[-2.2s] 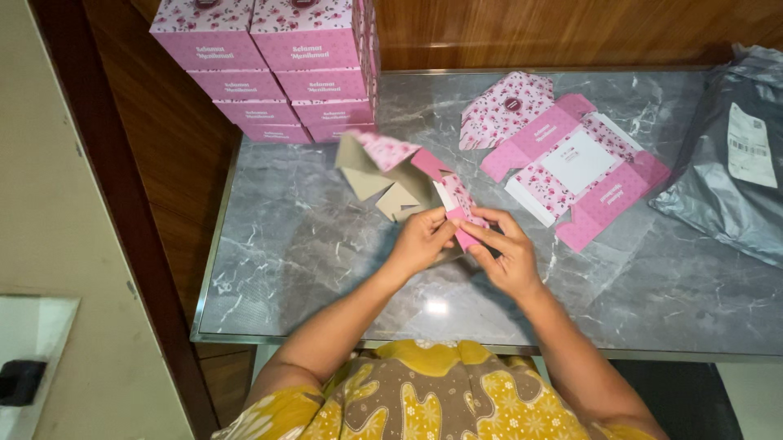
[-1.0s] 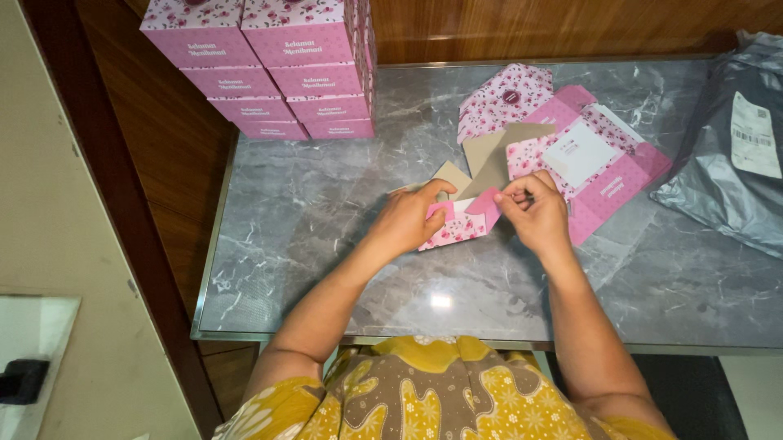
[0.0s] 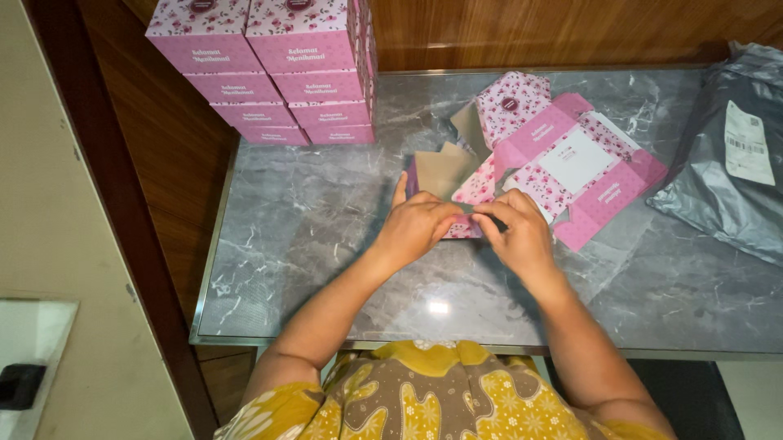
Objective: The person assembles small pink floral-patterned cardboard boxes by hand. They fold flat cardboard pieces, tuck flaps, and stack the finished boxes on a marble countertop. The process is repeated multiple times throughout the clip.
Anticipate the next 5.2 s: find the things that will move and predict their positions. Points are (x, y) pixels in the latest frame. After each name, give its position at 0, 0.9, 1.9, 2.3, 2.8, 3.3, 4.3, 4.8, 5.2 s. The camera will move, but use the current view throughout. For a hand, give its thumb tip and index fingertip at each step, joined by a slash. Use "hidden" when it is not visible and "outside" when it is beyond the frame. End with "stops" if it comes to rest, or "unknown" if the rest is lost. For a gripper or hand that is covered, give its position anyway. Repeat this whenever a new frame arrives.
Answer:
pink floral cardboard box: (450, 186) (445, 213) (443, 219) (444, 219) (443, 215) (459, 210) (439, 228) (430, 225) (430, 223)
left hand: (452, 223)/(456, 212) (417, 240)/(424, 237) (423, 204)/(440, 204) (425, 204)/(441, 202) (441, 213)/(455, 208) (406, 210)/(415, 188) (408, 224)/(391, 198) (395, 221)/(393, 204) (395, 220)/(395, 203)
right hand: (477, 218)/(484, 211) (494, 183)/(486, 167) (463, 236)/(461, 207) (468, 241)/(462, 216) (465, 229)/(472, 206) (500, 209)/(490, 208) (471, 245)/(483, 206) (462, 237)/(471, 209) (464, 235)/(471, 207)

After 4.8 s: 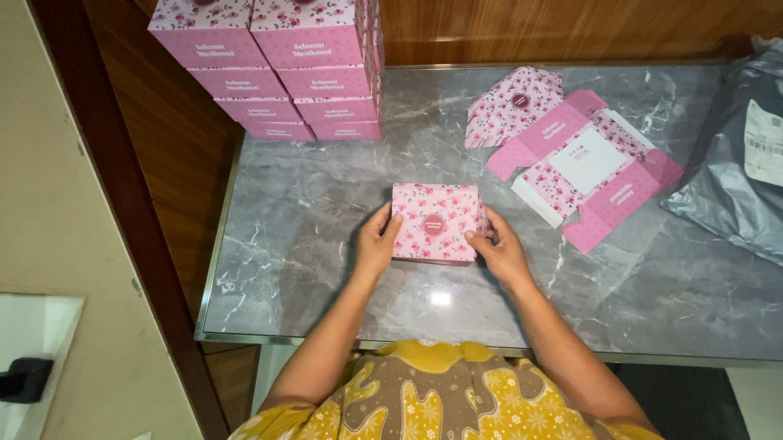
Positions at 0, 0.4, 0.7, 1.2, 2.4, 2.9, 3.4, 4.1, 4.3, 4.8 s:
pink floral cardboard box: (434, 222) (435, 221) (436, 222) (438, 220) (462, 214) (426, 215) (421, 203) (432, 202) stops
left hand: (400, 218)/(398, 201) (400, 217)/(400, 200) (398, 217)/(398, 198) (399, 215)/(397, 196) (429, 248)/(398, 181) (407, 248)/(380, 183) (395, 228)/(383, 172) (398, 208)/(393, 172) stops
right hand: (467, 235)/(477, 207) (469, 234)/(477, 205) (469, 234)/(477, 206) (469, 234)/(476, 206) (493, 238)/(513, 207) (467, 253)/(480, 232) (457, 237)/(473, 202) (470, 222)/(472, 197) stops

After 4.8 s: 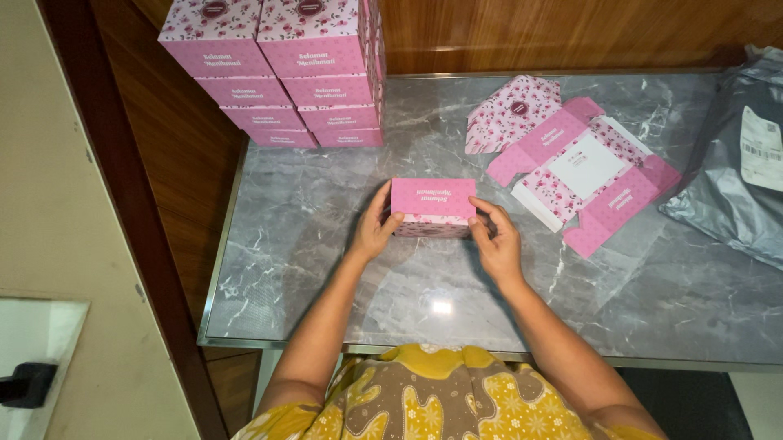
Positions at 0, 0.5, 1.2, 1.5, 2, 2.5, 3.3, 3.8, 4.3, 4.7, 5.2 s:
pink floral cardboard box: (433, 207) (434, 211) (410, 211) (365, 191) (274, 162) (272, 151) (276, 157) stops
left hand: (401, 213)/(390, 181) (401, 217)/(393, 183) (376, 198)/(366, 173) (376, 230)/(369, 201) (313, 187)/(287, 168) (311, 174)/(282, 155) (448, 213)/(440, 174) (502, 201)/(501, 179) (501, 193)/(502, 176) (522, 173)/(525, 167) (526, 177)/(530, 168)
right hand: (471, 220)/(472, 200) (459, 225)/(468, 194) (442, 218)/(454, 190) (401, 194)/(409, 183) (382, 217)/(375, 206) (433, 222)/(424, 210) (535, 226)/(556, 195) (544, 218)/(552, 203) (567, 201)/(563, 181) (562, 201)/(567, 189) (539, 205)/(553, 181)

